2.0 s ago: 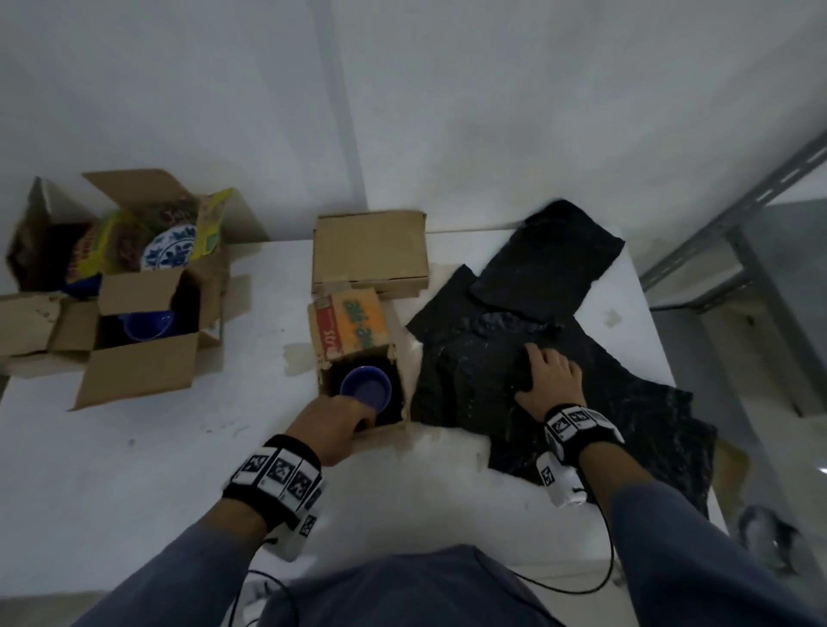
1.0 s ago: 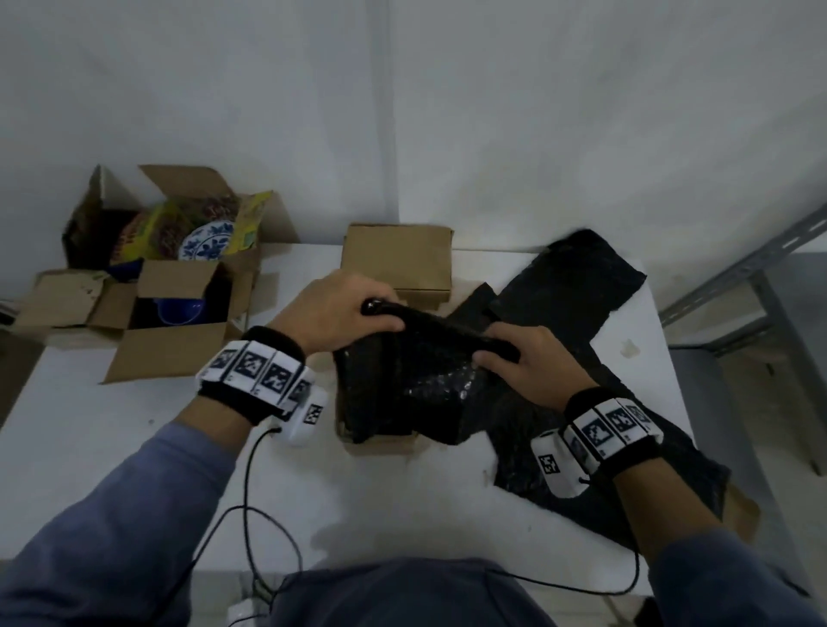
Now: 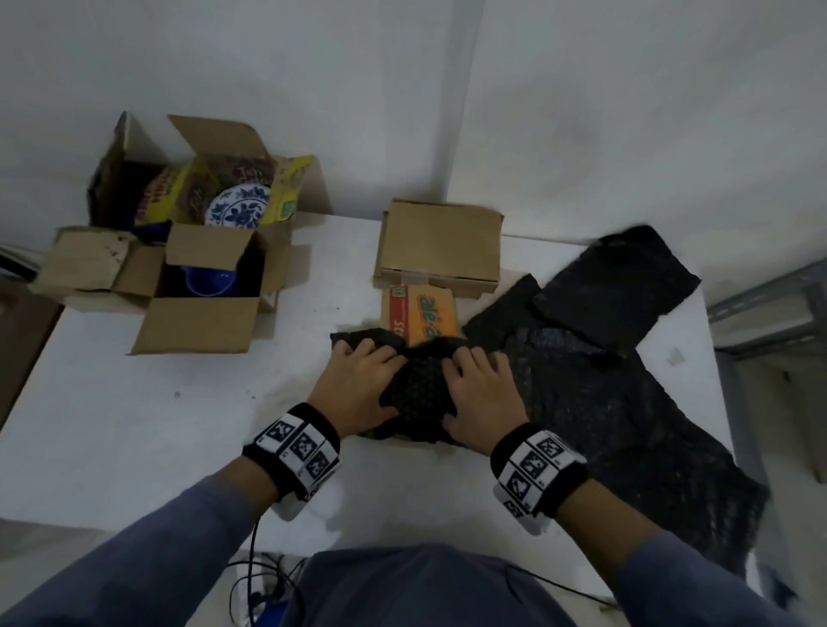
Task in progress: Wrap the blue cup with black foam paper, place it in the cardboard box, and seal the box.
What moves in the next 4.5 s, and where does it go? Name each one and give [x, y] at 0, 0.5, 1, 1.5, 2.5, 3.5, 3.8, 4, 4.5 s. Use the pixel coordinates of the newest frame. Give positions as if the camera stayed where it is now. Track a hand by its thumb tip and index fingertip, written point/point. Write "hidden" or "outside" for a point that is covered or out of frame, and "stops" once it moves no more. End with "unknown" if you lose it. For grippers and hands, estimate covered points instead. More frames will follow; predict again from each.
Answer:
small cardboard box with orange printed flap: [421, 330] [421, 330] [421, 330] [421, 330] [421, 330] [454, 383] stops
black foam sheet: [416, 385] [419, 381] [412, 379] [411, 378] [408, 384] [397, 398] [392, 387] [388, 391] [386, 384]
left hand: [391, 421]/[399, 368] [397, 392]/[396, 382] [390, 399]/[409, 374] [404, 388]/[411, 369] [403, 389]/[417, 363] [367, 423]/[390, 400] [377, 418]/[386, 385] [378, 420]/[384, 389] [378, 409]/[381, 384]
right hand: [452, 428]/[457, 381] [435, 390]/[436, 384] [439, 392]/[442, 378] [432, 383]/[433, 377] [430, 386]/[431, 377] [435, 412]/[426, 395] [413, 417]/[407, 386] [404, 400]/[405, 388] [405, 405]/[405, 391]

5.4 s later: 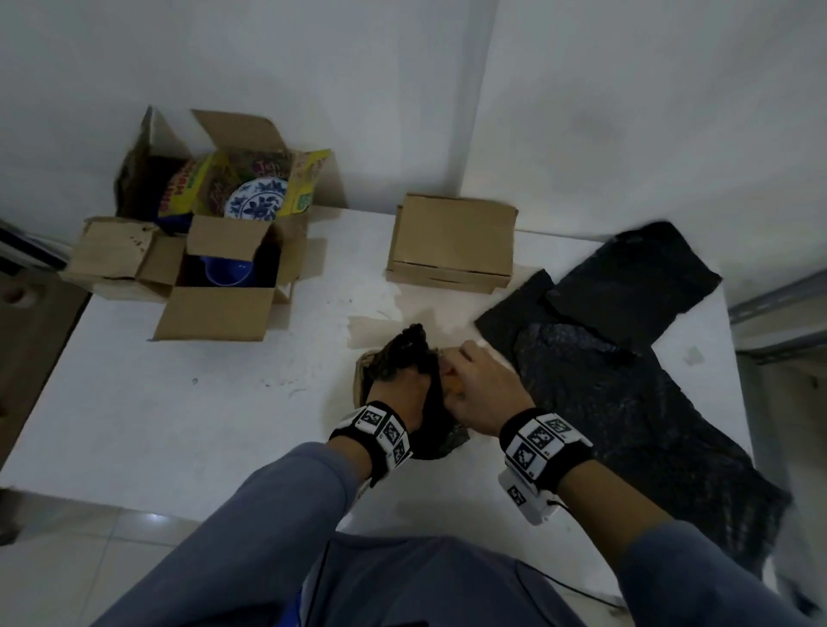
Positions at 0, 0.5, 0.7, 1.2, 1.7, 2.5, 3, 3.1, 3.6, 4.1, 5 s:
small cardboard box with orange printed flap: [413, 392] [443, 386] [412, 393] [408, 393] stops
left hand: [424, 391]/[422, 380] [417, 398]/[424, 382] [429, 408]/[432, 386] [427, 402]/[429, 382] [421, 409]/[418, 392] [432, 418]/[427, 375] [434, 422]/[424, 363] [432, 421]/[423, 364] [428, 420]/[422, 369] [428, 414]/[420, 377] [422, 418]/[418, 370]

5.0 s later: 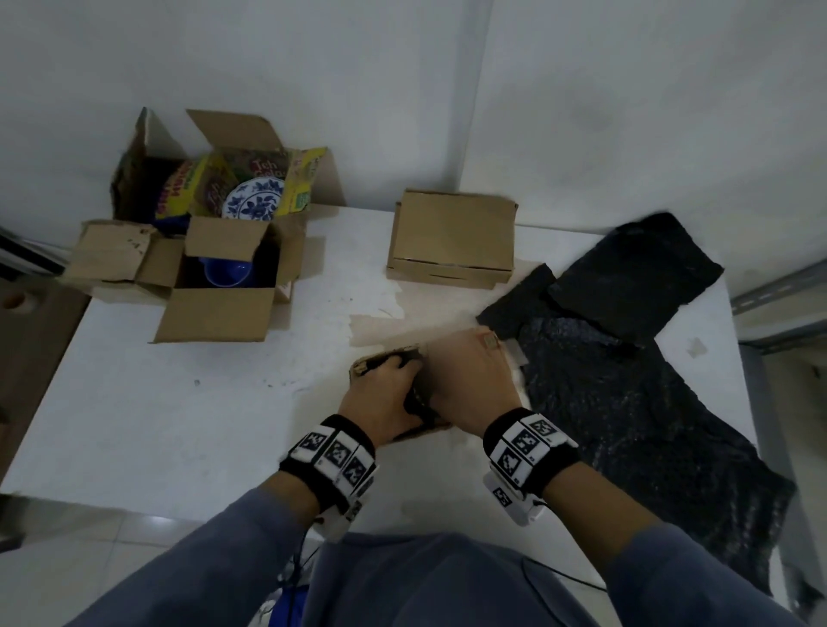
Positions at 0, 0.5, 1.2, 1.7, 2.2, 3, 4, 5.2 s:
left hand: [426, 415]/[421, 367] [403, 408]/[409, 354] [410, 407]/[413, 358] [411, 402]/[413, 358] [404, 410]/[411, 362] [403, 399]/[415, 367] [408, 394]/[413, 362] [411, 423]/[414, 379]
right hand: [438, 399]/[440, 371] [427, 398]/[427, 359] [432, 382]/[432, 356] [425, 395]/[435, 375] [427, 397]/[426, 387] [428, 400]/[425, 379] [436, 400]/[433, 375] [421, 412]/[426, 384]

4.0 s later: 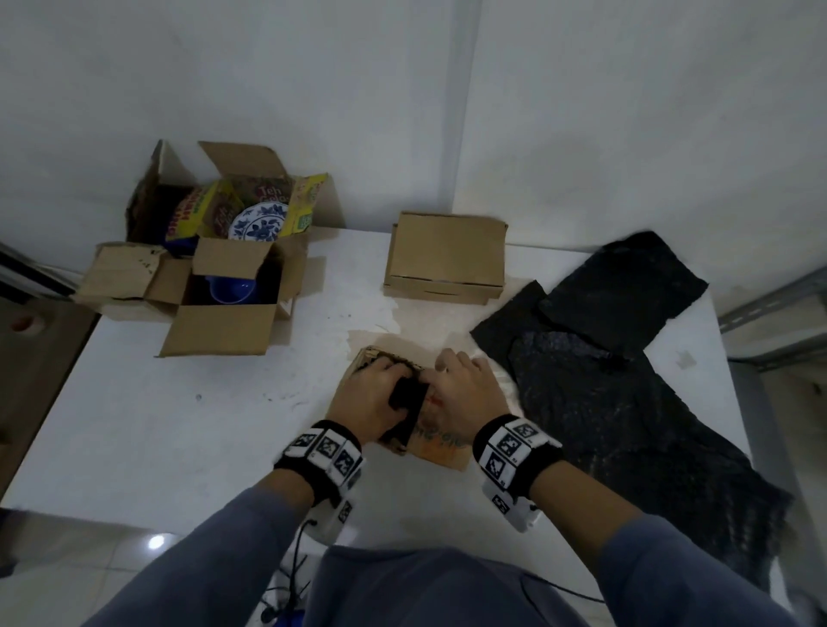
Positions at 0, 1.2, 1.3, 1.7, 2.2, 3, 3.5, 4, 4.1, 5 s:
small cardboard box with orange printed flap: [398, 402] [390, 402] [390, 402] [386, 399] [391, 409] [374, 419] [374, 419] [373, 416] [375, 416] [400, 409]
black foam sheet: [398, 396] [392, 411] [392, 411] [386, 407] [393, 419] hidden hidden hidden hidden hidden
left hand: [403, 404]/[408, 374] [406, 433]/[409, 391] [408, 428]/[410, 392] [407, 425]/[412, 382] [392, 393]/[394, 381] [372, 460]/[358, 454] [370, 465]/[353, 459] [377, 452]/[318, 431] [380, 452]/[314, 395] [403, 459]/[388, 370]
right hand: [430, 410]/[427, 386] [416, 422]/[421, 394] [415, 422]/[421, 396] [418, 421]/[428, 391] [429, 356]/[445, 346] [402, 455]/[398, 428] [379, 473]/[386, 420] [384, 465]/[386, 417] [387, 468]/[389, 416] [401, 463]/[398, 404]

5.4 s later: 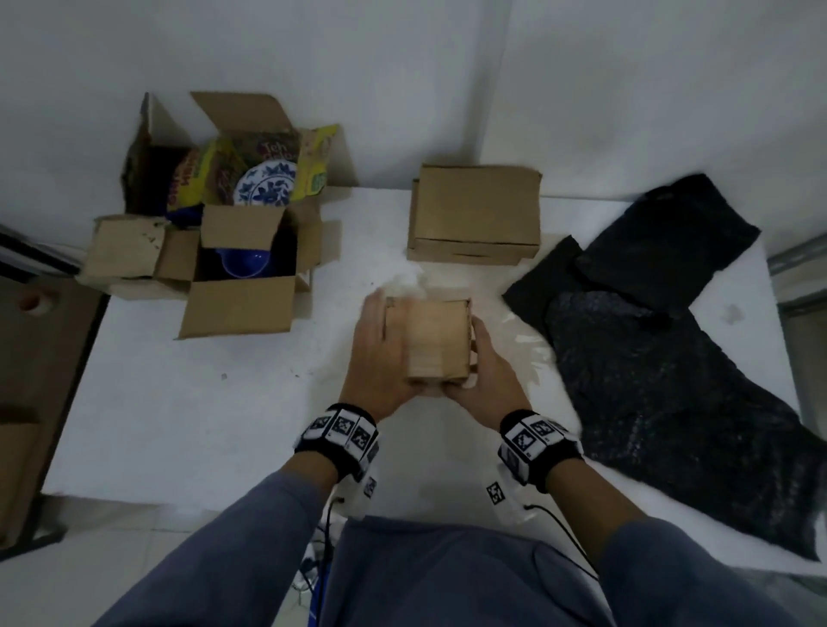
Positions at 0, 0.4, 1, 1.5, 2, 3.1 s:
small cardboard box with orange printed flap: [429, 341] [447, 295] [514, 171] [507, 175] [500, 174] [441, 146]
flat closed cardboard box: [476, 213] [476, 213] [476, 213] [466, 212] [461, 213] [415, 188]
left hand: [444, 382]/[400, 298] [437, 348]/[410, 288] [474, 231]/[461, 173] [432, 226]/[426, 215] [428, 233]/[418, 216] [386, 205]/[359, 192]
right hand: [434, 380]/[472, 311] [449, 345]/[490, 285] [526, 224]/[549, 187] [495, 240]/[509, 221] [485, 240]/[502, 221] [437, 216]/[461, 196]

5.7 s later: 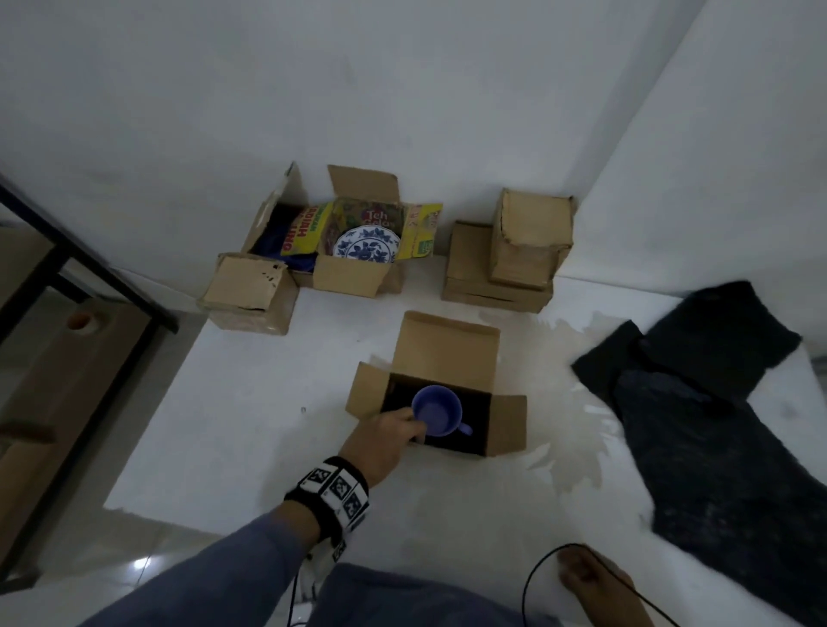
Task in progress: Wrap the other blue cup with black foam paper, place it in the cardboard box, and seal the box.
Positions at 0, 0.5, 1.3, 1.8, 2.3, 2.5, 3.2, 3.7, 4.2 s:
black foam sheet: [718, 340] [718, 340] [721, 341] [678, 393] [571, 429] [528, 429] [469, 420] [450, 419] [471, 406]

